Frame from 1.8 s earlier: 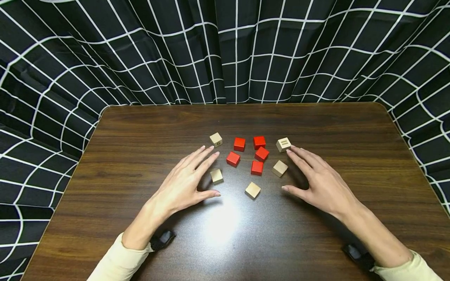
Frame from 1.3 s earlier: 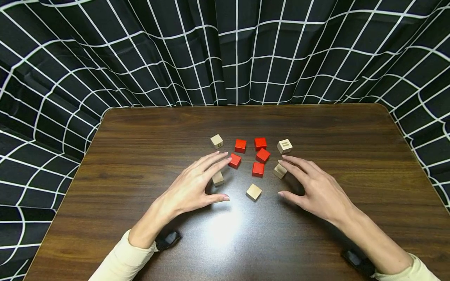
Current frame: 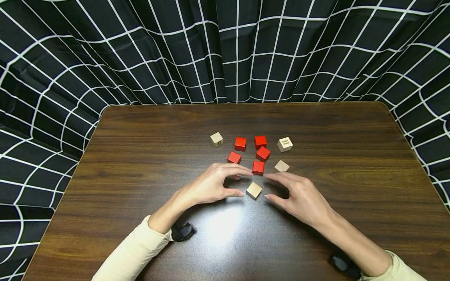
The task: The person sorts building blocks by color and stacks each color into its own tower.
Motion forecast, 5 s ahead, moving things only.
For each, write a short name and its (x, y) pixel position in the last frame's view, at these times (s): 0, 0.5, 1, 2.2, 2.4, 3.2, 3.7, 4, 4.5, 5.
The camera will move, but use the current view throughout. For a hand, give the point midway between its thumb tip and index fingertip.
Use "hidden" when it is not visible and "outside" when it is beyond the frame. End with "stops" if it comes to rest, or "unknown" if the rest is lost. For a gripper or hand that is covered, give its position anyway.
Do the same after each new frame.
plain wooden cube: (254, 190) (254, 190) (254, 190) (255, 190) (256, 190) (253, 185) (247, 186) (243, 187) (236, 189) (230, 192)
left hand: (253, 186) (256, 187) (257, 189) (257, 189) (257, 188) (255, 185) (248, 186) (245, 187) (238, 191) (232, 194)
right hand: (270, 188) (267, 189) (265, 190) (263, 192) (264, 192) (262, 186) (256, 186) (253, 187) (246, 190) (240, 194)

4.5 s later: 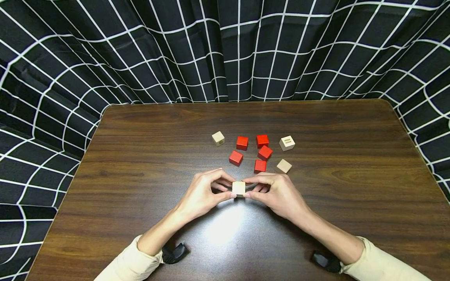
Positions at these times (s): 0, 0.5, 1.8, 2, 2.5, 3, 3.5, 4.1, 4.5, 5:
plain wooden cube: (238, 189) (232, 192) (225, 197) (224, 197) (222, 197) stops
left hand: (240, 190) (234, 193) (226, 198) (225, 198) (223, 198) stops
right hand: (248, 190) (242, 194) (235, 199) (234, 199) (232, 199) (230, 200) (230, 201) (230, 198) (231, 187) (230, 177)

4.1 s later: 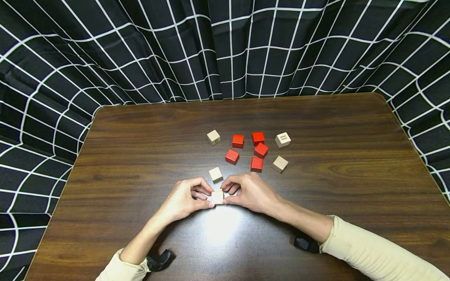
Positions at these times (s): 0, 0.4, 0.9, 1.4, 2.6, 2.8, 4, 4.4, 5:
plain wooden cube: (215, 175) (215, 175) (215, 175) (215, 175) (215, 176) (215, 176) (220, 179) (224, 181) (229, 185)
right hand: (226, 197) (227, 186) (226, 176) (224, 171) (220, 175) (220, 176) (226, 179) (230, 182) (235, 187)

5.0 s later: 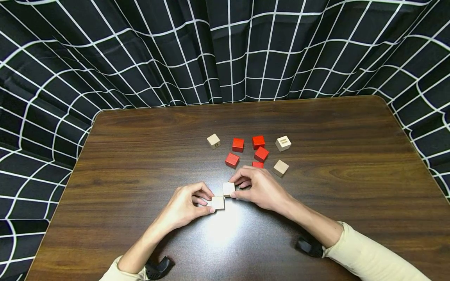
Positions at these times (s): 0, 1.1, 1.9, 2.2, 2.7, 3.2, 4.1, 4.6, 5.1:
plain wooden cube: (229, 189) (229, 196) (230, 200) stops
right hand: (235, 191) (236, 198) (235, 202) (235, 203) (235, 203) (233, 202) (244, 183) (254, 174) (265, 167)

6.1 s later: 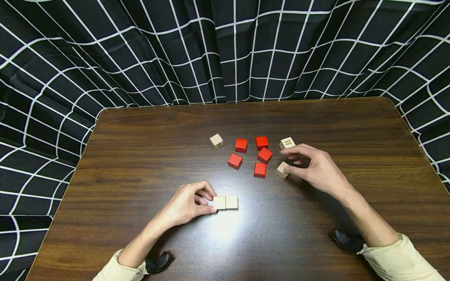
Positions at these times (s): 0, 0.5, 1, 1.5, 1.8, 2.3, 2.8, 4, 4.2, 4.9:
plain wooden cube: (283, 170) (283, 170) (284, 171) (282, 170) (282, 170) (279, 170) (275, 170) (255, 178) (251, 180) (237, 186)
right hand: (287, 161) (288, 167) (289, 171) (288, 170) (288, 169) (285, 170) (282, 171) (262, 179) (258, 181) (244, 187)

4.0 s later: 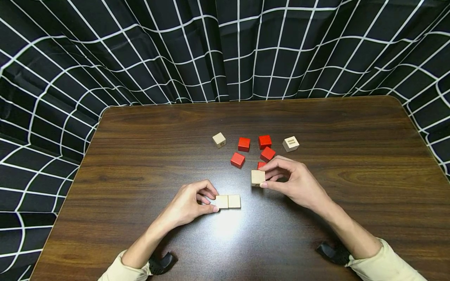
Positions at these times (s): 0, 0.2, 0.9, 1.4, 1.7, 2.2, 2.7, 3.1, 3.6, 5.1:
plain wooden cube: (258, 178) (254, 180) (240, 185) (233, 192) (229, 195) (224, 197) stops
right hand: (265, 179) (262, 181) (247, 187) (240, 194) (236, 197) (231, 200) (230, 202) (229, 202) (229, 202) (252, 168)

